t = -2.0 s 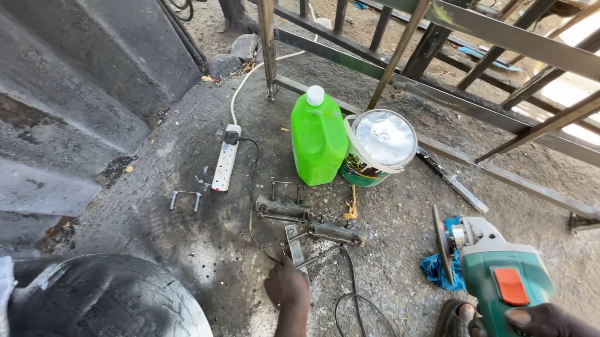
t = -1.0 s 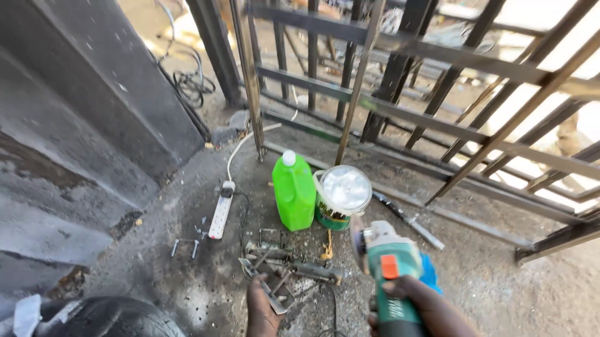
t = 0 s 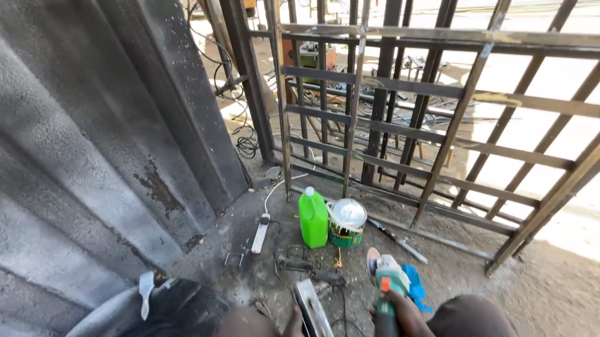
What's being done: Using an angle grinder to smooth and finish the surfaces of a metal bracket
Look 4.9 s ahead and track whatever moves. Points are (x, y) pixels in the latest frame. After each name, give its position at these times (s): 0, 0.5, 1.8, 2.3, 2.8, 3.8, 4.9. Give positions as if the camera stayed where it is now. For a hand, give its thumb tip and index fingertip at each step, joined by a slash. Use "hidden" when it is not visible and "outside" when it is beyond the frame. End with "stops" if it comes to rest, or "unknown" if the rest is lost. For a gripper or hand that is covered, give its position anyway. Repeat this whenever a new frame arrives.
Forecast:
teal angle grinder: (390, 286) (362, 240) hidden hidden (336, 271) (347, 241) (343, 244)
welded metal bracket: (312, 311) (302, 251) (308, 243) (306, 239) (304, 238) (311, 243) (307, 243)
left hand: (295, 317)/(312, 317) (285, 237)/(291, 244) (300, 224)/(310, 229) (297, 222)/(308, 226) (295, 220)/(304, 222) (305, 220)/(311, 227) (301, 221)/(310, 232)
right hand: (384, 289)/(380, 298) (361, 249)/(361, 248) unknown

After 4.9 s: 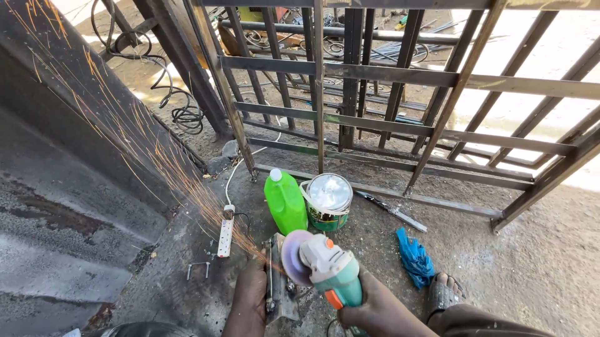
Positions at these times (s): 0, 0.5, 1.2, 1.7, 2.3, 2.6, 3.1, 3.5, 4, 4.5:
teal angle grinder: (335, 276) (335, 284) (343, 276) (337, 280) (339, 279) (340, 283) (334, 306) (334, 307) (335, 309) (335, 301)
welded metal bracket: (280, 279) (275, 271) (279, 265) (273, 267) (266, 261) (256, 255) (255, 249) (254, 247) (244, 247) (240, 245)
left hand: (266, 244)/(282, 259) (266, 250)/(280, 252) (259, 235)/(273, 244) (253, 241)/(264, 238) (238, 238)/(257, 242) (231, 234)/(248, 240) (224, 226)/(244, 223) (223, 225)/(244, 224) (207, 229)/(225, 221) (200, 232)/(220, 220)
right hand: (340, 316)/(328, 273) (341, 321)/(329, 272) (347, 313)/(337, 271) (344, 317)/(334, 272) (341, 315)/(334, 273) (345, 321)/(337, 281) outside/(324, 311) outside/(329, 317) outside/(331, 315) outside/(326, 289)

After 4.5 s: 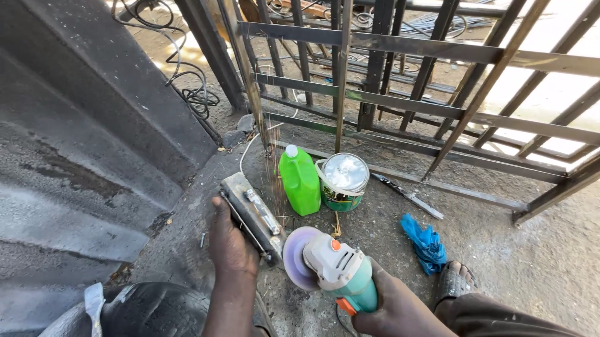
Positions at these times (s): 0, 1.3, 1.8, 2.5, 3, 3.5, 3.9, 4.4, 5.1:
teal angle grinder: (348, 278) (355, 281) (361, 264) (383, 232) (379, 237) (384, 231) (393, 222) (392, 225) (380, 241)
welded metal bracket: (254, 217) (264, 224) (283, 233) (325, 275) (324, 280) (315, 271) (305, 261) (311, 261) (294, 233)
left hand: (215, 201)/(235, 191) (231, 200)/(252, 201) (251, 202)/(273, 204) (316, 220)/(333, 240) (320, 223)/(338, 243) (309, 219)/(325, 244) (296, 212)/(315, 233) (299, 214)/(319, 235) (273, 207)/(276, 214)
right hand: (354, 318)/(339, 266) (358, 318)/(333, 277) (364, 303)/(352, 261) (381, 272)/(382, 234) (379, 274)/(379, 233) (382, 270)/(383, 236) (388, 262)/(388, 226) (386, 264)/(391, 227) (376, 275)/(371, 246)

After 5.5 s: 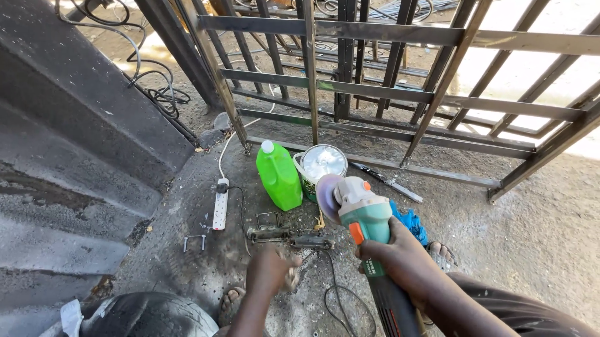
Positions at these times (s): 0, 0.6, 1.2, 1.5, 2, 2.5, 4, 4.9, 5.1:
teal angle grinder: (367, 220) (389, 196) (394, 195) (381, 200) (363, 206) (347, 233) (359, 226) (392, 194) (385, 198)
welded metal bracket: (286, 260) (287, 228) (258, 202) (258, 215) (303, 223) (284, 219) (292, 220) (284, 231) (287, 231)
left hand: (293, 262)/(286, 263) (264, 231)/(277, 235) (251, 217)/(252, 195) (233, 205)/(260, 201) (269, 214)/(295, 207) (241, 213)/(252, 202) (243, 216)/(277, 209) (257, 214)/(280, 217) (258, 213)/(287, 204)
right hand: (358, 251)/(359, 228) (376, 225)/(380, 204) (384, 222)/(387, 210) (371, 232)/(376, 205) (359, 242)/(367, 215) (356, 272)/(356, 235) (372, 266)/(358, 219) (382, 228)/(384, 203) (378, 233)/(382, 204)

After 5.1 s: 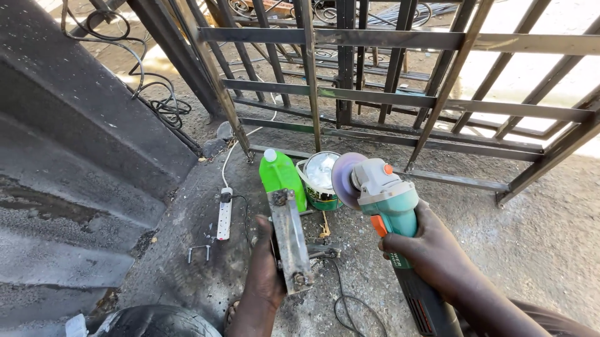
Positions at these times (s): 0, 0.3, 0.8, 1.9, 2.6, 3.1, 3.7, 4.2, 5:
teal angle grinder: (389, 206) (392, 206) (395, 203) (340, 270) (341, 259) (346, 253) (346, 255) (339, 269) (332, 272)
welded metal bracket: (290, 242) (289, 244) (293, 236) (278, 242) (278, 253) (275, 250) (276, 254) (273, 256) (271, 262)
left hand: (260, 223)/(290, 213) (277, 221)/(289, 215) (256, 216)/(287, 209) (259, 216)/(285, 218) (253, 219)/(281, 216) (255, 219)/(279, 229) (256, 220)/(277, 230) (246, 247)/(255, 234) (249, 253)/(256, 244)
right hand: (383, 243)/(386, 212) (383, 241)/(385, 206) (386, 240)/(387, 208) (346, 314)/(334, 271) (345, 301)/(336, 269) (347, 293)/(342, 263) (351, 295)/(342, 265) (351, 311)/(331, 260) (345, 313)/(328, 273)

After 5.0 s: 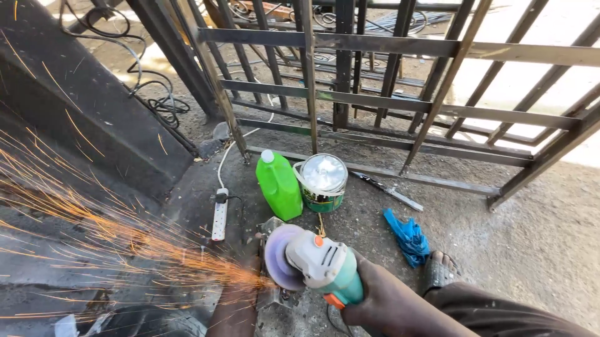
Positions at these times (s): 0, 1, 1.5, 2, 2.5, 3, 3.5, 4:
teal angle grinder: (333, 272) (335, 270) (338, 277) (337, 279) (342, 257) (364, 226) (365, 228) (370, 222)
welded metal bracket: (269, 263) (267, 254) (269, 255) (255, 254) (269, 252) (286, 255) (298, 266) (294, 263)
left hand: (247, 254)/(254, 245) (251, 269)/(256, 267) (244, 258)/(251, 258) (243, 229)/(250, 231) (252, 222)/(264, 226) (264, 219)/(259, 223) (284, 226)/(303, 243) (279, 226)/(299, 247)
right hand: (346, 313)/(329, 274) (350, 313)/(329, 270) (350, 316)/(334, 274) (353, 318)/(336, 275) (351, 297)/(340, 252) (365, 267)/(366, 229) (366, 269)/(377, 242) (369, 263)/(378, 228)

